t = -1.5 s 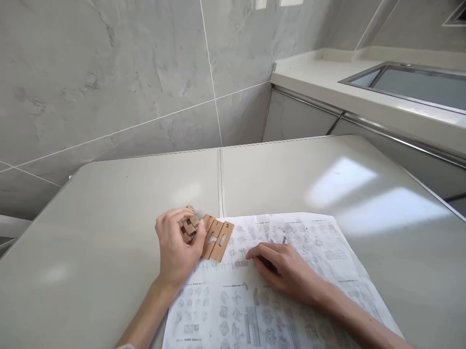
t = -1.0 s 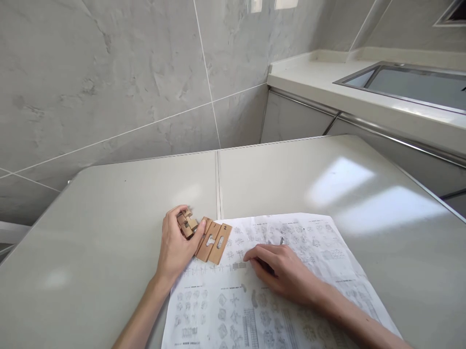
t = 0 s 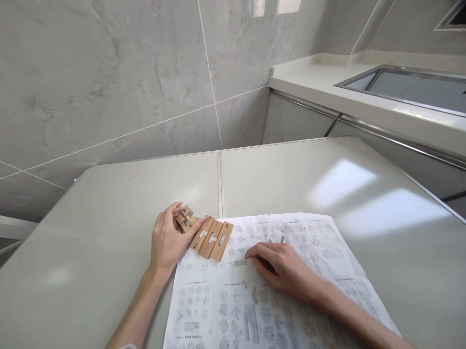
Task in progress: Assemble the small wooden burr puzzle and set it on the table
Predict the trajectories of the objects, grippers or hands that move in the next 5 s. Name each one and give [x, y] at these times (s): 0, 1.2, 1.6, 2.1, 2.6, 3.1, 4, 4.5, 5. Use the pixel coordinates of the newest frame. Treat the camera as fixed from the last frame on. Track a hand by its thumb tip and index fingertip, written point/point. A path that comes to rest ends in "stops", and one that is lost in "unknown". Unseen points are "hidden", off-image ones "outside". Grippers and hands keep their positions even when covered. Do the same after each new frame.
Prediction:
notched wooden block marked 1: [182, 221] hidden [237, 275] [224, 244] [232, 249] [241, 250] [250, 250] [249, 250] [245, 257]
notched wooden block marked 2: [189, 216] [258, 284] [267, 273] [270, 256] [278, 246] [280, 249] [289, 230] [273, 230] [257, 240]
notched wooden block: [186, 219] [246, 288] [255, 268] [258, 251] [261, 251] [264, 254] [266, 236] stops
left hand: [202, 218]/[182, 204] [276, 328]/[265, 258] [264, 306]/[255, 244] [230, 250]/[231, 226] [240, 251]/[244, 234] [241, 250]/[253, 255] [243, 249]/[257, 260] [236, 243]/[262, 252] [243, 254]/[261, 248]
right hand: [257, 257]/[247, 261] [254, 271]/[234, 257] [261, 262]/[239, 245] [258, 238]/[254, 250] [258, 243]/[267, 252] [260, 247]/[266, 257] [274, 220]/[272, 227] [285, 217]/[272, 221] [268, 238]/[262, 242]

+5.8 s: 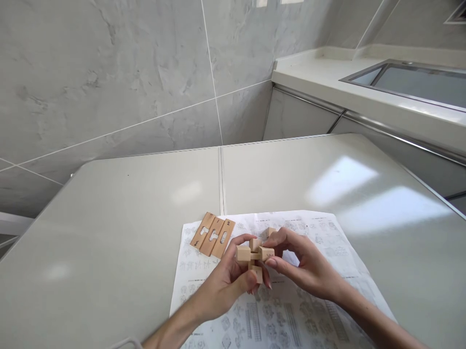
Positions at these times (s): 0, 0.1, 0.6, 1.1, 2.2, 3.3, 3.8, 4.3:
notched wooden block marked 1: [256, 267] [256, 267] [258, 266] [257, 265] [248, 253] [267, 273] [259, 270] [264, 234]
notched wooden block marked 2: [255, 255] [254, 257] [256, 252] [256, 253] [246, 244] [264, 268] [261, 267] [272, 226]
notched wooden block: [270, 234] [270, 234] [270, 234] [270, 234] [272, 258] [274, 286] [248, 268] [259, 225]
left hand: [255, 273]/[258, 241] [261, 281]/[259, 241] [264, 285]/[261, 241] [264, 287]/[257, 241] [250, 265]/[249, 229] [282, 324]/[268, 250] [273, 304]/[260, 247] [261, 282]/[243, 225]
right hand: [265, 259]/[269, 256] [264, 260]/[267, 256] [267, 249]/[274, 258] [268, 237]/[275, 258] [268, 274]/[260, 255] [278, 274]/[259, 255] [263, 259]/[280, 284] [276, 228]/[274, 257]

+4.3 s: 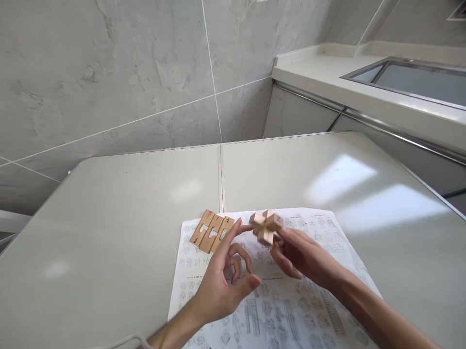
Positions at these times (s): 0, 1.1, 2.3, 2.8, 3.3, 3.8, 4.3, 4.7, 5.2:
notched wooden block marked 1: [264, 231] [312, 200] stops
notched wooden block marked 2: [271, 223] [311, 206] stops
notched wooden block: [258, 222] [321, 203] stops
flat wooden slat with notched slot: [202, 228] [202, 228] [202, 223] [221, 238] [215, 227] [215, 224] [228, 236] [232, 239] [230, 240]
flat wooden slat with notched slot: [211, 234] [211, 234] [211, 234] [230, 250] [228, 255] stops
flat wooden slat with oval slot: [223, 234] [223, 234] [223, 234] [242, 247] [245, 251] [251, 235] [258, 224] [251, 227] [248, 231]
left hand: [260, 278]/[242, 222] [256, 262]/[253, 240] [203, 217]/[191, 231] [224, 236]/[209, 252] [217, 223]/[213, 243] [215, 222]/[215, 239] [227, 231]/[232, 247] [229, 234]/[222, 254] [228, 234]/[224, 255]
right hand: [275, 225]/[273, 253] [309, 201]/[306, 209] [263, 231]/[265, 247] [257, 250]/[253, 252] [249, 271]/[245, 235] [252, 260]/[257, 229] [267, 255]/[268, 226] [260, 261]/[261, 227] [255, 272]/[254, 226]

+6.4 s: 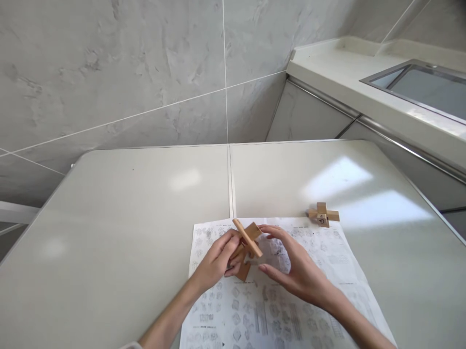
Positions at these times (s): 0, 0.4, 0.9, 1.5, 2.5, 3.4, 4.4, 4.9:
flat wooden slat with notched slot: [245, 241] [239, 232] [239, 232] [239, 233] [250, 246] [253, 253] [255, 259] [259, 265]
flat wooden slat with notched slot: [244, 269] [247, 263] [273, 254] [284, 259] [264, 252] [270, 258] [261, 258] [259, 261]
flat wooden slat with oval slot: [248, 238] [241, 227] [240, 226] [241, 228] [247, 237] [248, 240] [258, 257] [267, 265]
left hand: [241, 236]/[246, 248] [236, 233]/[243, 243] [236, 232]/[245, 239] [237, 233]/[247, 238] [247, 247]/[258, 255] [250, 255]/[268, 253] [253, 271]/[256, 285] [258, 281]/[256, 296]
right hand: [261, 265]/[260, 231] [247, 273]/[249, 241] [274, 254]/[270, 234] [282, 244]/[277, 259] [271, 259]/[250, 238] [279, 259]/[272, 258] [270, 262]/[265, 275] [266, 266]/[268, 278]

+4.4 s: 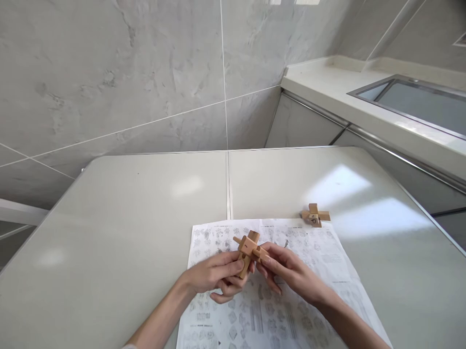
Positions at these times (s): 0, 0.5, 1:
flat wooden slat with oval slot: [251, 251] [259, 259] [257, 261]
left hand: [246, 263]/[249, 277] [250, 273]/[248, 287] [245, 263]/[249, 285]
right hand: [261, 255]/[258, 268] [258, 259]/[261, 272] [257, 268]/[258, 281]

